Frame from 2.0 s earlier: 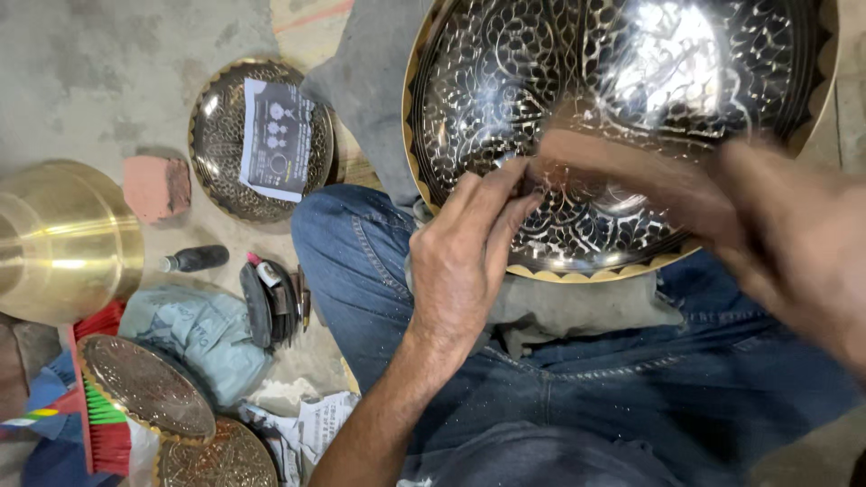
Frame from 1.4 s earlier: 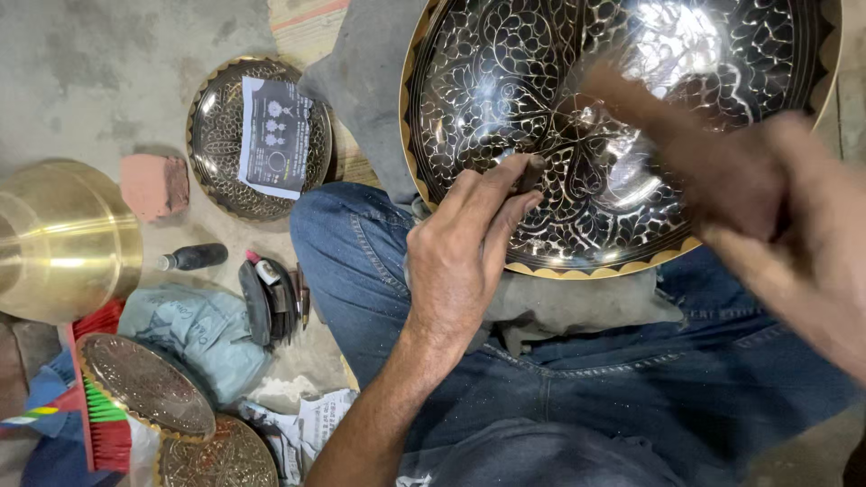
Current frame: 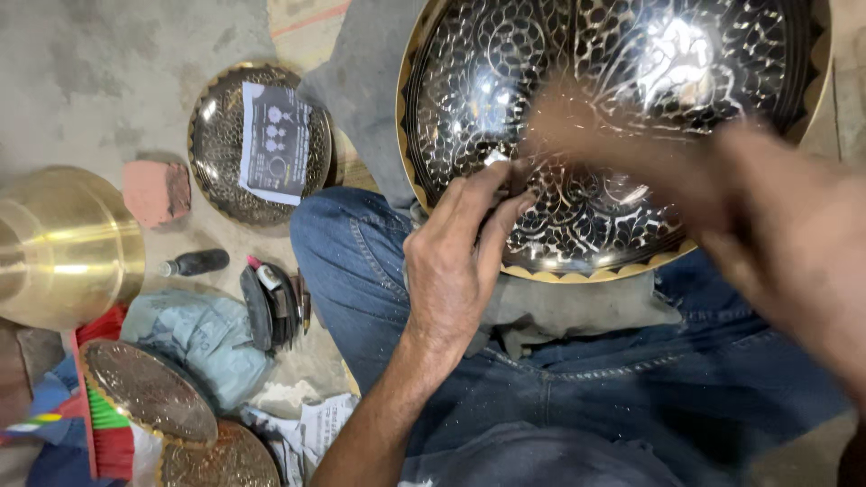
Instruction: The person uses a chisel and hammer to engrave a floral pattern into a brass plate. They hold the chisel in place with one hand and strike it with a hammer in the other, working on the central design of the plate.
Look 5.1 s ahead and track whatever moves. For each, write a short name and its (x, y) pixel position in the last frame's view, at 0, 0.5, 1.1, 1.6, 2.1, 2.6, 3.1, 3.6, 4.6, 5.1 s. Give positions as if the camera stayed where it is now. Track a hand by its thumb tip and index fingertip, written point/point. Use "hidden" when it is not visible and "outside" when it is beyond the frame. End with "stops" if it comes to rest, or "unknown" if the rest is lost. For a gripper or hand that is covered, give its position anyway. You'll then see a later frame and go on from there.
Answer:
large black engraved brass plate: (612, 101) (609, 112) (544, 110) stops
small metal chisel: (516, 176) (434, 196) (527, 194) (511, 205) (517, 198) (520, 193) stops
wooden striking stick: (636, 160) (836, 209) (743, 79) (622, 193) (633, 168) (647, 144) (638, 156) (637, 190) (694, 106) (639, 187)
left hand: (519, 202)/(503, 162) (461, 201)/(435, 171) (538, 219)/(521, 183) (520, 221)/(509, 180) (529, 216)/(513, 178) stops
right hand: (702, 218)/(713, 177) (723, 220)/(771, 184) (711, 173)/(784, 131) (704, 224)/(697, 158) (700, 193)/(700, 160) (736, 186)/(721, 153) (708, 222)/(710, 159) (719, 228)/(714, 187) (706, 204)/(734, 132) (718, 244)/(714, 188)

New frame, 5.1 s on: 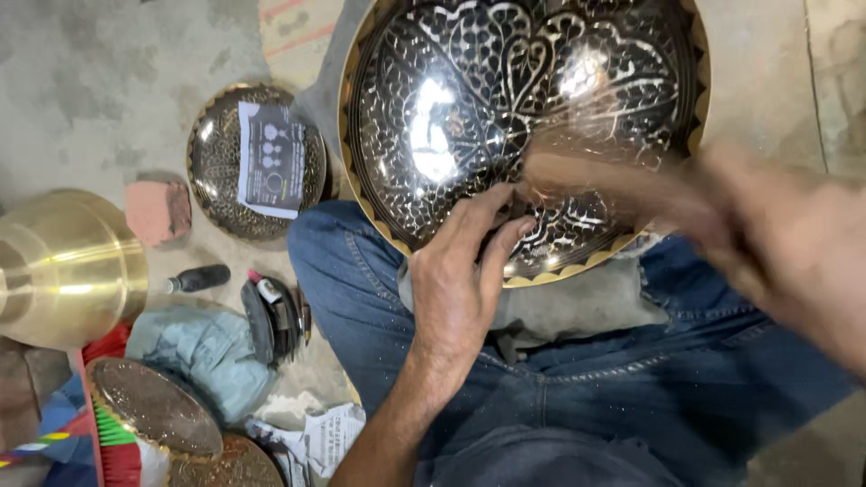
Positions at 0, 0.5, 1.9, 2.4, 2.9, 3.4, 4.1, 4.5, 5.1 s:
small metal chisel: (516, 202) (519, 203) (526, 204) (527, 204) (523, 211) (497, 207) (502, 200) (497, 208) (492, 212)
wooden striking stick: (629, 189) (640, 208) (672, 179) (637, 210) (636, 220) (639, 204) (606, 145) (598, 179) (613, 188)
right hand: (710, 243)/(702, 188) (723, 262)/(710, 203) (690, 255)/(713, 206) (702, 274)/(717, 226) (705, 282)/(703, 231) (692, 253)/(689, 186) (671, 212)/(683, 157) (674, 217)/(683, 169) (684, 232)/(673, 173)

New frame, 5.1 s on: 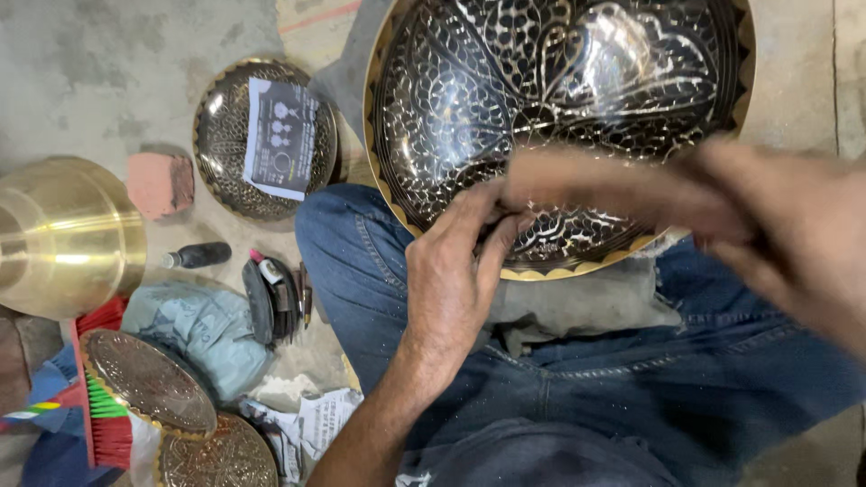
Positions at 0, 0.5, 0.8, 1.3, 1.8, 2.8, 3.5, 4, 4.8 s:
small metal chisel: (503, 206) (513, 199) (518, 196) (507, 186) (511, 190) (518, 181) (513, 191) (511, 192) (526, 180)
wooden striking stick: (625, 189) (623, 194) (645, 166) (702, 167) (625, 175) (641, 147) (627, 177) (626, 181) (650, 128)
left hand: (520, 219)/(506, 180) (524, 222)/(507, 185) (524, 222)/(511, 183) (522, 200)/(509, 163) (525, 205)/(513, 162) (530, 206)/(516, 169) (526, 203)/(515, 168) (520, 205)/(511, 165) (530, 206)/(519, 169)
right hand: (694, 237)/(687, 178) (699, 247)/(694, 191) (696, 226)/(690, 174) (701, 247)/(738, 176) (703, 217)/(692, 138) (709, 201)/(703, 140) (721, 213)/(710, 157) (712, 223)/(711, 176) (702, 217)/(712, 163)

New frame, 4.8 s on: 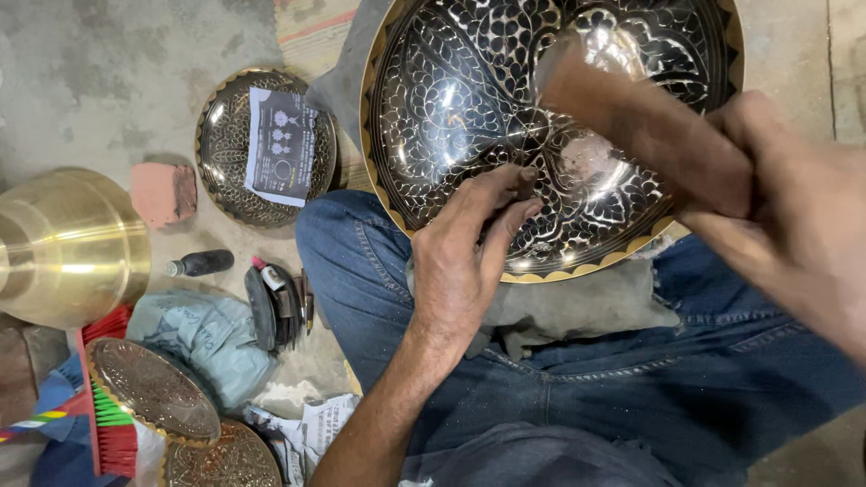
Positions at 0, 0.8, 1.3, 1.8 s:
wooden striking stick: (647, 129) (618, 175) (616, 169) (631, 190)
right hand: (701, 217)/(710, 162) (706, 219)/(714, 181) (707, 221)/(705, 180) (724, 245)/(720, 197)

